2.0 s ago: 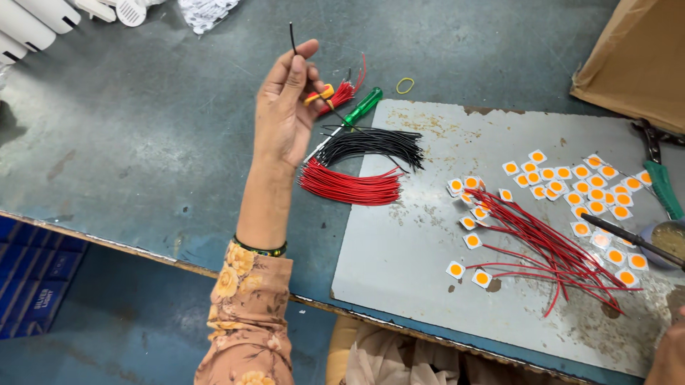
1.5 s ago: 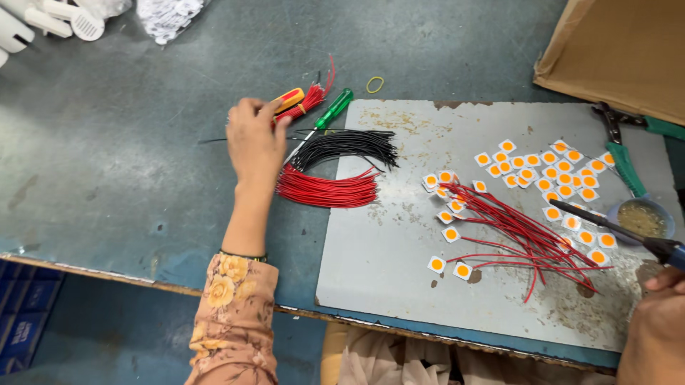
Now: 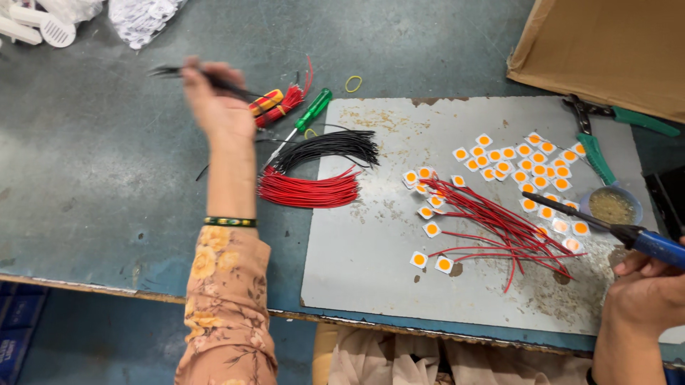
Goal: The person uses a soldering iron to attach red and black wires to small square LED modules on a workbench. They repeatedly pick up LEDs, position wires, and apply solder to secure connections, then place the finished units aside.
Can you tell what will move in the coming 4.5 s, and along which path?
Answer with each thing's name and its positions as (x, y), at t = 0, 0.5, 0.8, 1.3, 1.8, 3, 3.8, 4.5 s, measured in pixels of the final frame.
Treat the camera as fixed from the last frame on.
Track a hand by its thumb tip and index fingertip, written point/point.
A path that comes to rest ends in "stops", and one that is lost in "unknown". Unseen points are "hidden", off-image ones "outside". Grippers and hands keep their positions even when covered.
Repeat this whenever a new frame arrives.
blue soldering iron: (637, 237) (646, 250) (645, 251) (652, 253) (622, 259) (547, 303) (556, 309) (529, 305)
small bunch of black wires: (209, 79) (264, 72) (361, 256) (363, 267) (374, 272) (377, 291) (384, 295) (383, 295)
left hand: (169, 47)/(176, 33) (273, 113)/(270, 95) (401, 253)/(398, 241) (403, 276)/(398, 259) (417, 280)/(408, 261) (418, 290)/(414, 277) (422, 298)/(420, 283) (421, 300)/(419, 281)
right hand: outside/(672, 242) outside outside outside outside/(677, 271) (636, 337)/(603, 301) (651, 346)/(621, 309) (595, 333)/(581, 300)

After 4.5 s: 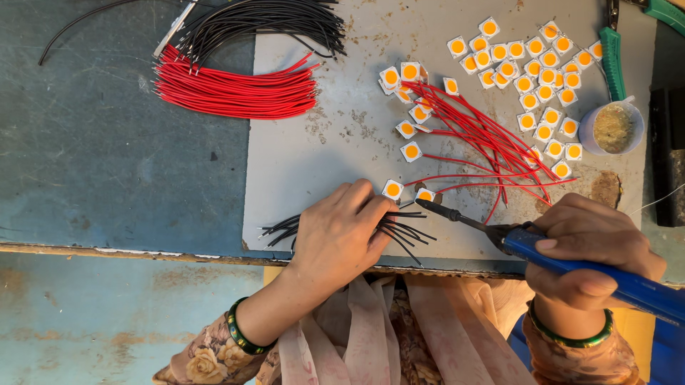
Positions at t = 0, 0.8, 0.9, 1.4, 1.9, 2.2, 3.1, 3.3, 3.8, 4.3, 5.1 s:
blue soldering iron: (514, 241) (500, 249) (514, 251) (544, 249) (567, 248) (567, 247) (531, 233) (520, 233) (501, 228) (500, 228) (488, 225)
small bunch of black wires: (345, 225) (349, 221) (349, 221) (350, 221) (342, 215) (324, 199) (317, 202) stops
square LED module with red lead: (425, 197) (425, 197) (425, 197) (425, 197) (426, 196) (408, 196) stops
left hand: (386, 228)/(386, 209) (395, 220)/(392, 205) (395, 219)/(391, 205) (399, 217)/(393, 205) (390, 222)/(394, 201) (372, 196)/(373, 173) (366, 198)/(354, 185) (365, 199)/(353, 187) stops
right hand: (592, 279)/(567, 234) (553, 288)/(552, 248) (578, 283)/(572, 252) (644, 295)/(598, 252) (651, 274)/(632, 250) (681, 283)/(633, 268) (636, 257)/(596, 236) (618, 260)/(585, 229) (589, 255)/(559, 220) (585, 255)/(556, 220) (565, 254)/(555, 217)

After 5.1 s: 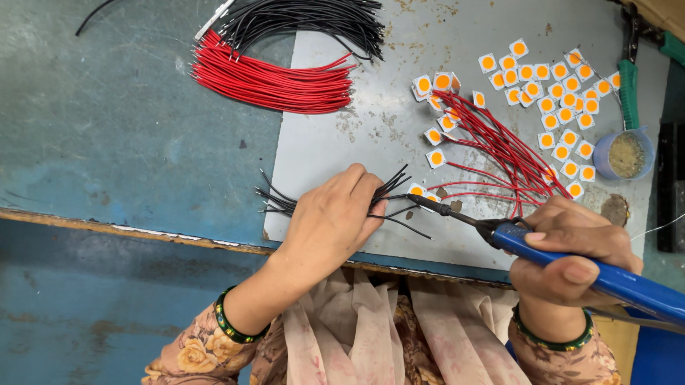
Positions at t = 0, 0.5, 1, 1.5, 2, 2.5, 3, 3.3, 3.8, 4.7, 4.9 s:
blue soldering iron: (505, 235) (508, 236) (495, 235) (503, 251) (561, 246) (581, 240) (574, 205) (569, 198) (549, 190) (523, 188) (524, 187)
small bunch of black wires: (335, 201) (334, 202) (335, 201) (336, 201) (336, 202) (345, 173) (352, 162) (349, 154) stops
left hand: (383, 206)/(373, 193) (383, 209)/(371, 195) (380, 206)/(372, 196) (382, 205)/(372, 195) (385, 208)/(374, 197) (392, 181)/(387, 167) (401, 165)/(393, 150) (398, 160)/(391, 146) (403, 158)/(396, 145) stops
right hand: (582, 267)/(570, 233) (588, 267)/(572, 237) (562, 266)/(541, 231) (567, 295)/(554, 254) (668, 281)/(622, 267) outside/(636, 250) outside/(640, 212) outside/(637, 203) (652, 211)/(617, 187) (598, 207)/(580, 189) (599, 204)/(578, 186)

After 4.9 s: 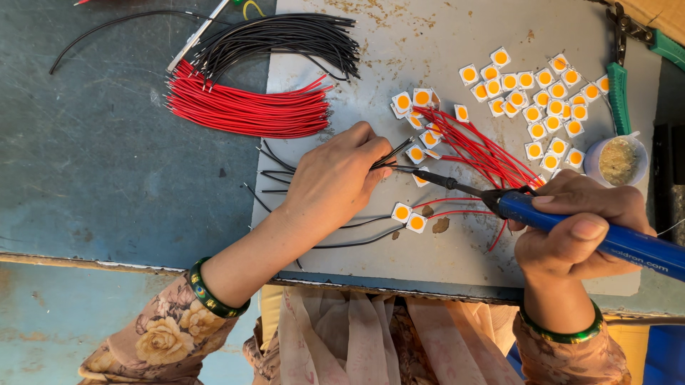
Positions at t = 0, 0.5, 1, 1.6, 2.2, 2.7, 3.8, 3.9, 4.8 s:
blue soldering iron: (511, 204) (499, 214) (511, 212) (576, 225) (575, 203) (532, 160) (493, 171) (493, 172) (491, 178)
small bunch of black wires: (338, 171) (339, 173) (339, 171) (341, 175) (331, 155) stops
left hand: (390, 174)/(383, 159) (388, 173)/(385, 158) (390, 172)/(386, 157) (394, 183)/(385, 172) (384, 156)/(378, 143) (386, 158)/(381, 148) (389, 158)/(379, 150) (388, 159)/(380, 151) (385, 163)/(380, 154)
right hand: (585, 226)/(568, 201) (562, 239)/(550, 212) (587, 225)/(566, 212) outside/(627, 238) outside/(637, 218) (648, 156)/(596, 165) (568, 172)/(545, 168) (567, 173)/(545, 171) (562, 181)/(543, 176)

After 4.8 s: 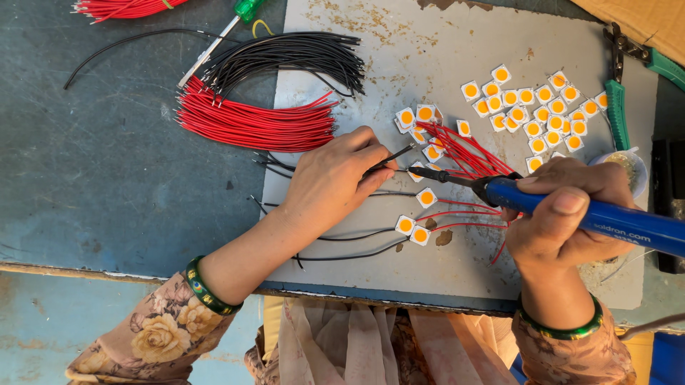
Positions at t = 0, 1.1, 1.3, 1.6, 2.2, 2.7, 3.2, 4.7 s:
blue soldering iron: (497, 191) (485, 198) (499, 198) (560, 206) (662, 240) (647, 245) (636, 244) (658, 241)
small bunch of black wires: (338, 170) (343, 166) (342, 166) (342, 166) (333, 164) (331, 186) (301, 209) outside
square LED module with red lead: (420, 235) (420, 235) (420, 235) (420, 235) (420, 235) (420, 235) (420, 235) outside
square LED module with red lead: (405, 225) (405, 225) (405, 225) (405, 225) (405, 225) (405, 225) (405, 225) outside
square LED module with red lead: (426, 197) (426, 197) (426, 197) (426, 197) (426, 197) (426, 197) (431, 231) outside
square LED module with red lead: (416, 171) (416, 171) (416, 171) (416, 171) (417, 174) (415, 186) (411, 210) outside
single red wire: hidden hidden hidden hidden hidden hidden (227, 167) (212, 170)
left hand: (389, 175)/(385, 166) (396, 166)/(389, 153) (396, 167)/(389, 154) (395, 167)/(388, 155) (387, 168)/(387, 160) (380, 202)/(384, 188) (351, 220)/(360, 203) outside
right hand: (568, 197)/(547, 189) (539, 207)/(539, 193) (565, 213)/(561, 196) (672, 237)/(624, 210) outside/(658, 278) outside/(668, 261) outside/(667, 257) outside

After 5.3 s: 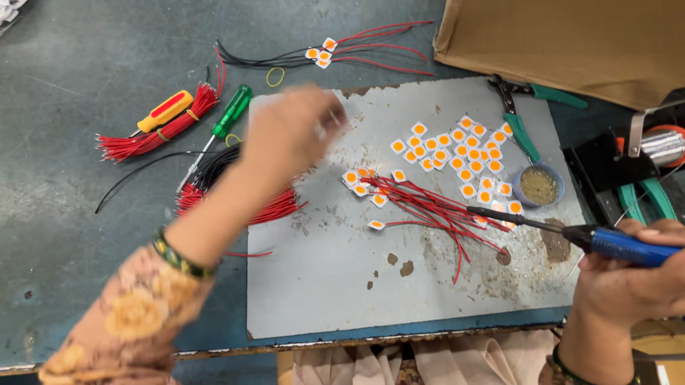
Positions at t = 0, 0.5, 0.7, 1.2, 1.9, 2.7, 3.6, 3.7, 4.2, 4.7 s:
blue soldering iron: (599, 241) (619, 257) (596, 244) (621, 245) (611, 251) (606, 251) (586, 250) (601, 253) (597, 249) (606, 251)
small bunch of black wires: (294, 134) (334, 240) (302, 221) (306, 230) (297, 239) (303, 228) (306, 201) (308, 197) (309, 214) (311, 217)
square LED module with red lead: (379, 199) (379, 199) (354, 226) (362, 257) (356, 237) stops
left hand: (336, 123)/(333, 118) (368, 241)/(376, 233) (340, 219)/(340, 211) (349, 232)/(342, 221) (348, 240)/(345, 234) (334, 223)/(359, 203) (342, 195)/(348, 186) (344, 188)/(349, 177) (352, 217)/(338, 201) (357, 222)/(343, 208)
right hand: outside/(636, 251) outside/(656, 271) (681, 256)/(630, 252) outside/(631, 257) outside/(635, 249) outside/(632, 251) (671, 259)/(617, 261) outside/(628, 258) (677, 267)/(623, 248) (682, 274)/(630, 251)

